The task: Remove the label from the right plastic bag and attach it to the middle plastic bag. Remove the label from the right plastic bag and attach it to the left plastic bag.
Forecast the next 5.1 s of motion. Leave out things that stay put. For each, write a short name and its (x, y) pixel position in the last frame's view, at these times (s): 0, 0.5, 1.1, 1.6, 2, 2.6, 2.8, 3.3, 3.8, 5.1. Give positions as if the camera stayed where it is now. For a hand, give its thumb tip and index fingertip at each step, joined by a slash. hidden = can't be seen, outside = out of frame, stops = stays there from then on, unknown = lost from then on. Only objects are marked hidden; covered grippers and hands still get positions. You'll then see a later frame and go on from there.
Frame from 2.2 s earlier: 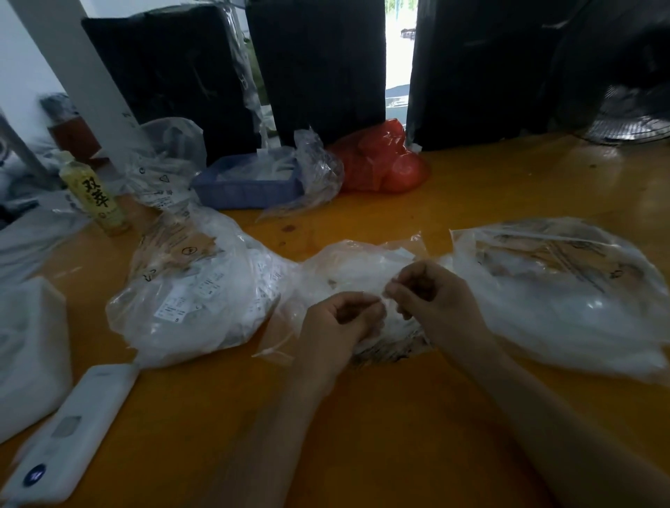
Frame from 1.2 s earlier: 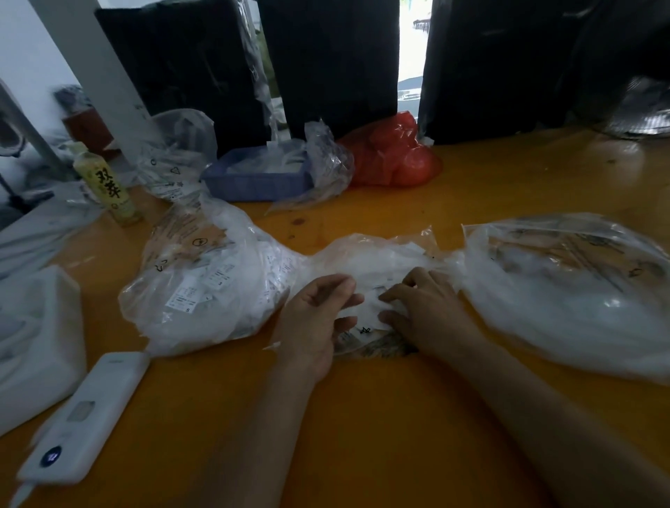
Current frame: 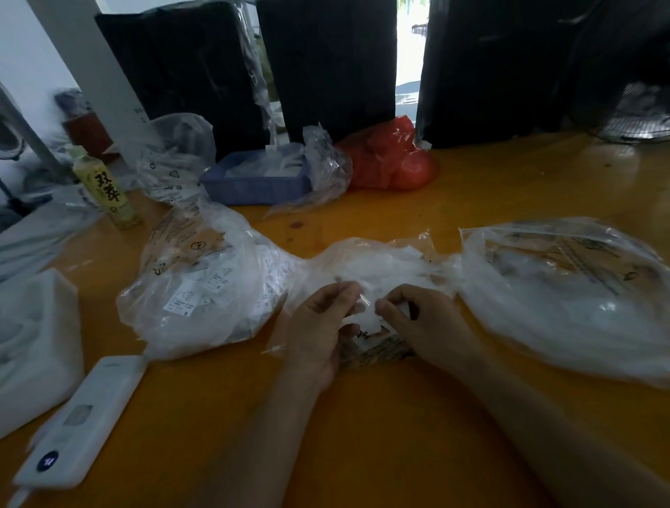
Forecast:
small white printed label: hidden hidden (405, 283) (420, 276) (383, 290) (386, 298) (388, 297) (386, 290) (393, 280) (384, 288)
left hand: (358, 286)/(357, 284) (351, 282)/(359, 274) (362, 298)/(363, 288) (378, 302)/(379, 289) (392, 308)/(377, 290) (380, 310)/(374, 293) (378, 310)/(376, 293) (385, 308)/(372, 289) (379, 300)/(376, 296) (384, 304)/(373, 287)
right hand: (379, 301)/(382, 312) (392, 285)/(390, 270) (416, 281)/(403, 267) (409, 274)/(412, 259) (398, 289)/(388, 271) (403, 289)/(385, 280) (400, 292)/(381, 268) (405, 283)/(402, 275) (411, 277)/(410, 269) (408, 282)/(404, 275)

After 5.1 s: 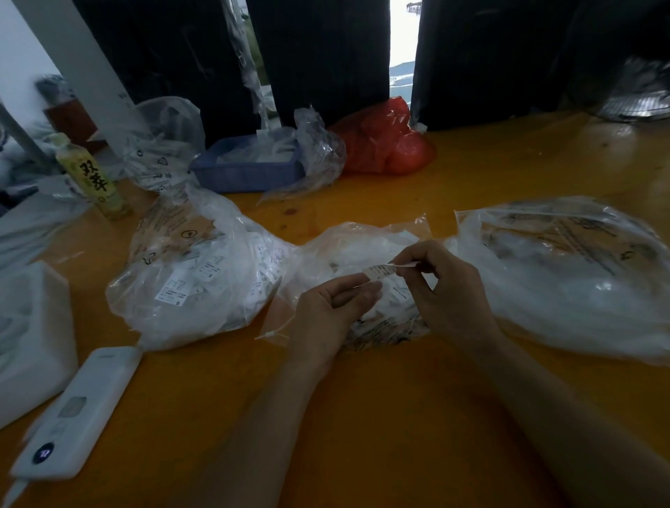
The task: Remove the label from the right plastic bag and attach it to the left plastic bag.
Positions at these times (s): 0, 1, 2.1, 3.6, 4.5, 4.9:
left hand: (379, 289)/(368, 272) (367, 282)/(363, 271) (369, 281)/(361, 265) (382, 270)/(378, 267) (367, 280)/(374, 283) (353, 277)/(358, 279)
right hand: (404, 267)/(400, 259) (390, 271)/(393, 258) (382, 278)/(386, 265) (395, 260)/(378, 265) (391, 270)/(380, 277) (380, 278)/(380, 289)

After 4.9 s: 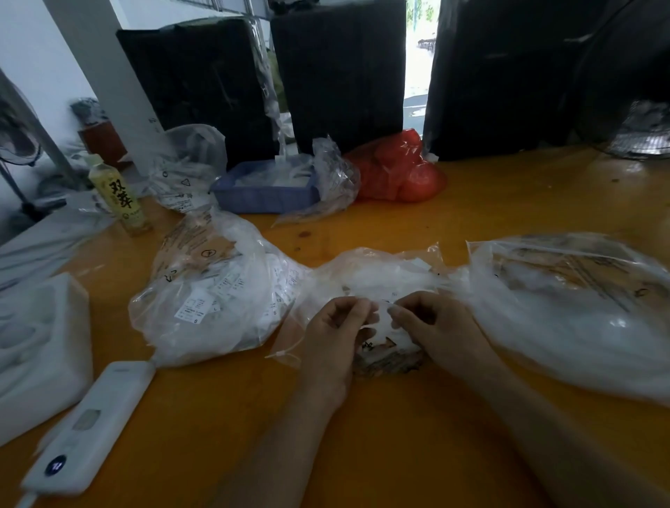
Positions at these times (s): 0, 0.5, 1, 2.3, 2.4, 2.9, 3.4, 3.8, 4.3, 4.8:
small white printed label: hidden hidden hidden (401, 290) (395, 290) (391, 297) (387, 306) (378, 313) (382, 308) (211, 260)
left hand: (367, 302)/(372, 304) (374, 313)/(373, 308) (352, 306)/(350, 298) (358, 303)/(364, 298) (360, 303)/(367, 299) (367, 304)/(373, 300) (377, 307)/(378, 300) (375, 305)/(375, 297) (374, 302)/(374, 291) (186, 275)/(185, 260)
right hand: (393, 304)/(393, 315) (391, 309)/(391, 310) (392, 326)/(387, 308) (416, 290)/(416, 273) (413, 292)/(410, 278) (412, 296)/(403, 285) (399, 300)/(400, 279) (391, 306)/(393, 304) (389, 310)/(391, 301) (534, 278)/(537, 274)

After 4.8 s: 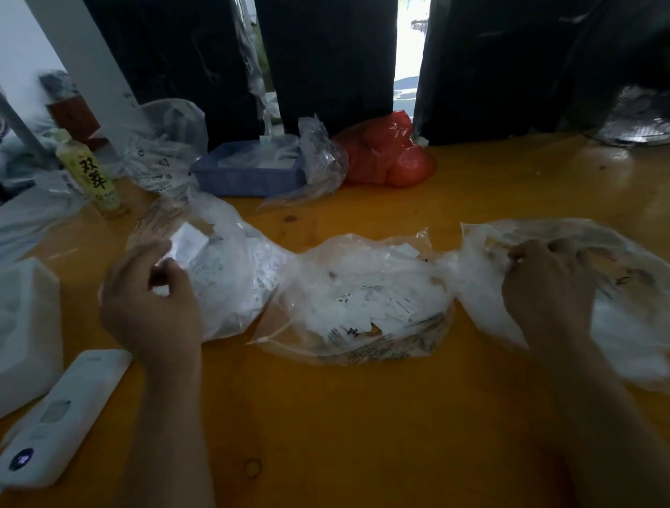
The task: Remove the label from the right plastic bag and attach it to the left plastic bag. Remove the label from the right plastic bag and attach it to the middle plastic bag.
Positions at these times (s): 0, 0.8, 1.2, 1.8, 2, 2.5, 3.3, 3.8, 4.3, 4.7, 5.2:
small white printed label: (186, 244) (178, 272) (174, 286) stops
small white printed label: hidden hidden hidden hidden hidden hidden hidden hidden hidden (394, 298) (402, 271)
left hand: (159, 260)/(158, 243) (203, 253)/(211, 240) (342, 283)/(359, 274) (364, 294)/(367, 290) (353, 291)/(359, 292) (353, 289)/(358, 291) (348, 296)/(352, 286) (339, 287)/(353, 283) (342, 290)/(347, 287) (340, 287)/(347, 284) (349, 293)/(350, 286)
right hand: (521, 265)/(524, 261) (526, 284)/(520, 301) (524, 241)/(522, 249) (385, 283)/(387, 272) (379, 294)/(378, 273) (380, 293)/(380, 294) (403, 300)/(400, 288) (390, 308)/(387, 305) (386, 309)/(386, 293) (383, 295)/(387, 288) (397, 278)/(403, 250)

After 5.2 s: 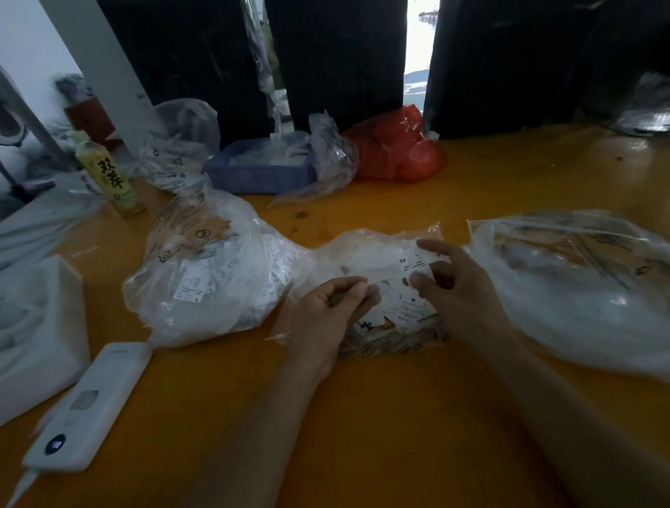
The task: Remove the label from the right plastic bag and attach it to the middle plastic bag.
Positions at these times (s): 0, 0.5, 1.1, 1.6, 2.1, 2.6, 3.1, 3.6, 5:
small white printed label: (416, 264) (409, 266) (393, 286) (390, 294) (384, 291) (309, 248) (218, 252) hidden hidden
left hand: (362, 286)/(364, 280) (369, 291)/(365, 280) (375, 289)/(368, 278) (378, 287)/(378, 278) (377, 286)/(372, 271) (298, 254)/(297, 241) (226, 264)/(224, 254) (216, 247)/(220, 232) (364, 296)/(360, 288)
right hand: (411, 271)/(417, 243) (413, 266)/(411, 272) (406, 282)/(400, 278) (402, 282)/(403, 272) (396, 286)/(389, 270) (442, 251)/(437, 245) (535, 285)/(531, 291) (499, 233)/(495, 235) (403, 310)/(414, 287)

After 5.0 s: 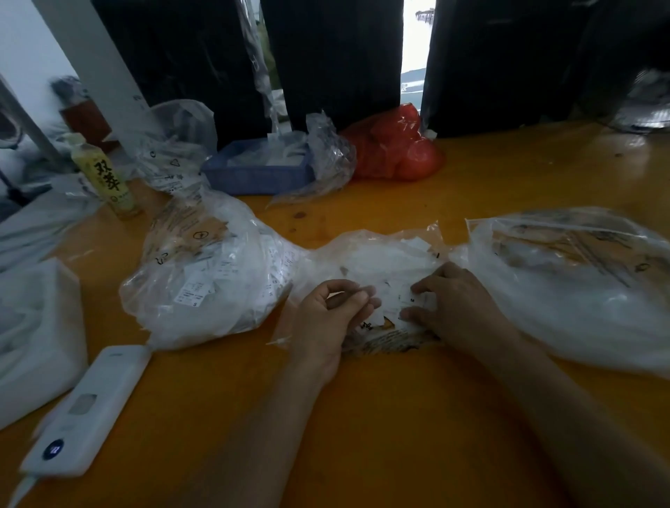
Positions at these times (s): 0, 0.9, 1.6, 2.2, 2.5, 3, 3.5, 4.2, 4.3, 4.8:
small white printed label: hidden (422, 271) (397, 283) (394, 294) (394, 294) (393, 297) (387, 298) (387, 291) (388, 293) (196, 243)
left hand: (363, 296)/(358, 288) (363, 285)/(364, 280) (379, 294)/(375, 285) (383, 297)/(384, 288) (382, 295)/(382, 287) (377, 295)/(379, 284) (377, 288)/(376, 280) (369, 290)/(367, 277) (370, 290)/(371, 278) (178, 250)/(169, 242)
right hand: (402, 310)/(413, 286) (414, 274)/(417, 261) (409, 280)/(396, 259) (403, 286)/(393, 263) (403, 285)/(395, 266) (389, 294)/(392, 256) (391, 296)/(395, 279) (407, 279)/(405, 272) (403, 283)/(399, 276) (518, 228)/(517, 236)

